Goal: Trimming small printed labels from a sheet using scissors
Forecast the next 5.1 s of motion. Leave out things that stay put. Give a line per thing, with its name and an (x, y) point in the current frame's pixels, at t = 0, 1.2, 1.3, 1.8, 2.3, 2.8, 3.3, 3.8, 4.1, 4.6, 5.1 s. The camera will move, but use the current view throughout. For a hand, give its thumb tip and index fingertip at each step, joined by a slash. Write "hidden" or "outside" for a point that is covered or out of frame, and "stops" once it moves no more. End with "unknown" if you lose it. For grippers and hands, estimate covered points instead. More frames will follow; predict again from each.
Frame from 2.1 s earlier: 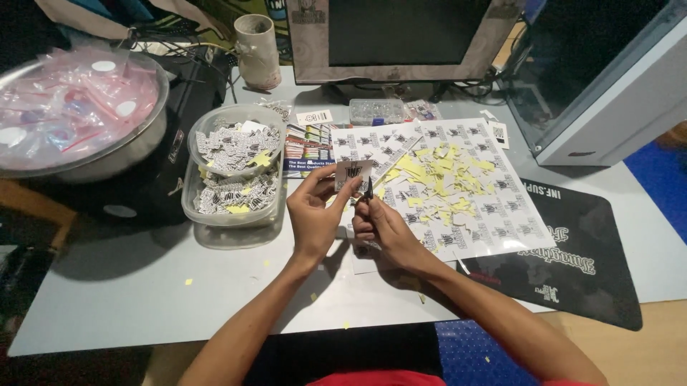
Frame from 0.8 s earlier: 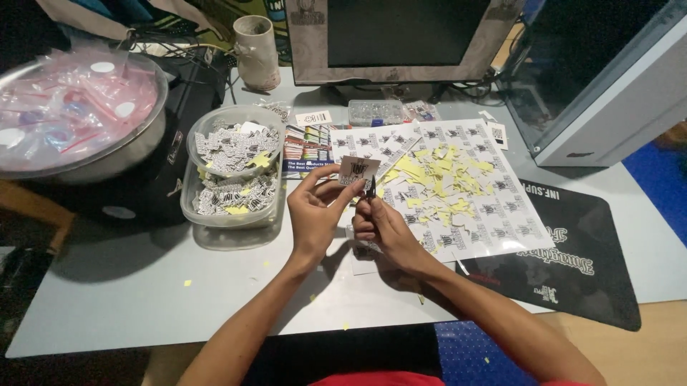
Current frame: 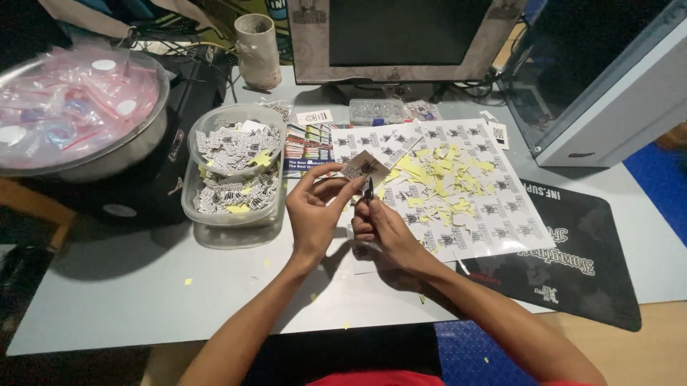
left hand: (360, 184)/(344, 165) (359, 183)/(350, 169) (359, 183)/(350, 169) (359, 182)/(350, 169) (359, 183)/(351, 168) (368, 192)/(349, 161) (364, 187)/(358, 174) stops

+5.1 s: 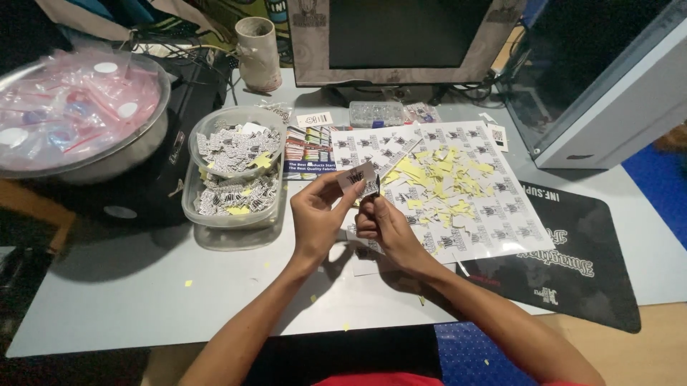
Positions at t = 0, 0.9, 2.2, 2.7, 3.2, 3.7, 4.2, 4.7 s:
small printed logo label: (359, 182) (359, 172) (364, 174) (365, 174) (365, 175) (368, 173) (370, 175) (375, 175)
left hand: (364, 189)/(358, 174) (355, 183)/(343, 164) (363, 188)/(352, 180) (363, 188)/(352, 181) (365, 187)/(354, 180) (364, 187)/(349, 176) stops

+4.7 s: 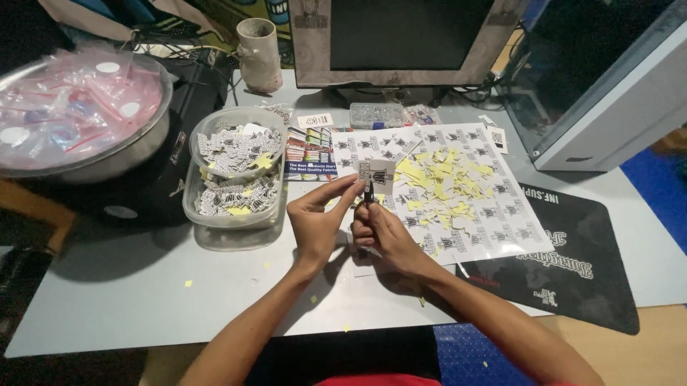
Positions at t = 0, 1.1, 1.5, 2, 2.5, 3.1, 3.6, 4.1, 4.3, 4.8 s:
right hand: (371, 205)/(355, 222) (373, 203)/(360, 220) (373, 204)/(360, 221) (373, 204)/(360, 222) (376, 203)/(363, 219) (379, 202)/(363, 218) (380, 203)/(364, 219) (381, 201)/(365, 219) (381, 201)/(366, 219) (380, 198)/(361, 208)

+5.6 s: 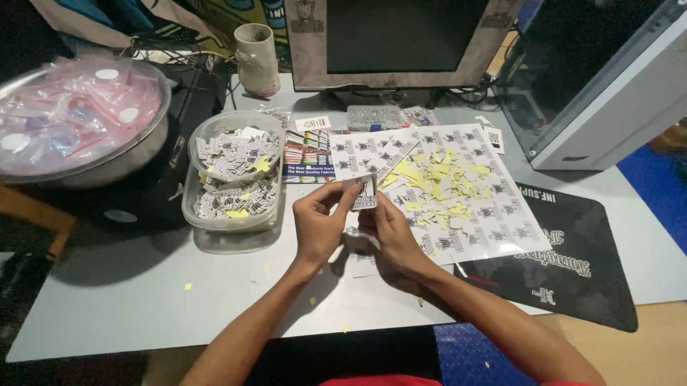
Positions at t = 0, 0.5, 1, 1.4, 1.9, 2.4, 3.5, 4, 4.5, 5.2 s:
small printed logo label: (360, 192) (357, 191) (349, 195) (357, 184) (340, 175) (345, 179) stops
small black and red snip scissors: (377, 193) (381, 186) (388, 195) (394, 192) (373, 195) stops
left hand: (360, 185)/(362, 185) (355, 185)/(356, 181) (352, 182)/(341, 163) (369, 187)/(363, 182) (355, 183)/(350, 174) stops
right hand: (375, 197)/(348, 195) (385, 190)/(363, 195) (360, 205)/(361, 203) (369, 198)/(366, 198) (375, 196)/(349, 201) (372, 199)/(355, 206) (371, 196)/(356, 200) stops

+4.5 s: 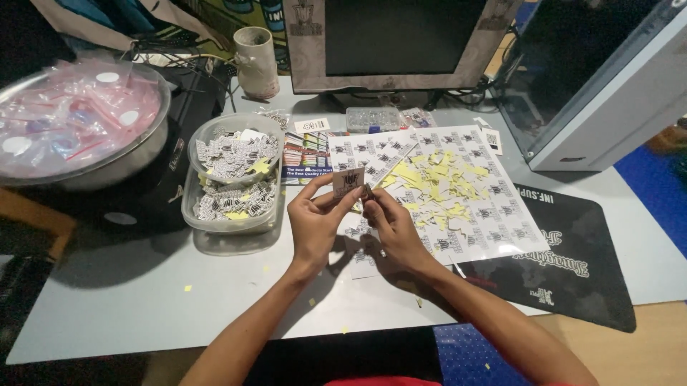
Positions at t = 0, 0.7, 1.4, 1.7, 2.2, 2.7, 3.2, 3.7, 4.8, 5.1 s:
small printed logo label: (348, 183) (348, 184) (347, 183) (356, 183) (361, 186) (363, 179) (350, 174) stops
small black and red snip scissors: (369, 197) (369, 198) (381, 190) (390, 187) (400, 194) (388, 189) (365, 195) stops
left hand: (364, 195)/(347, 172) (364, 195)/(347, 172) (362, 193)/(345, 171) (369, 199)/(353, 176) (371, 203)/(356, 178) (365, 198)/(351, 181) (356, 187)/(349, 178) stops
right hand: (370, 200)/(355, 201) (370, 199)/(355, 201) (382, 192)/(362, 202) (390, 191)/(371, 187) (377, 199)/(372, 190) (375, 196)/(364, 194) (371, 201)/(351, 211) (369, 198)/(356, 207) stops

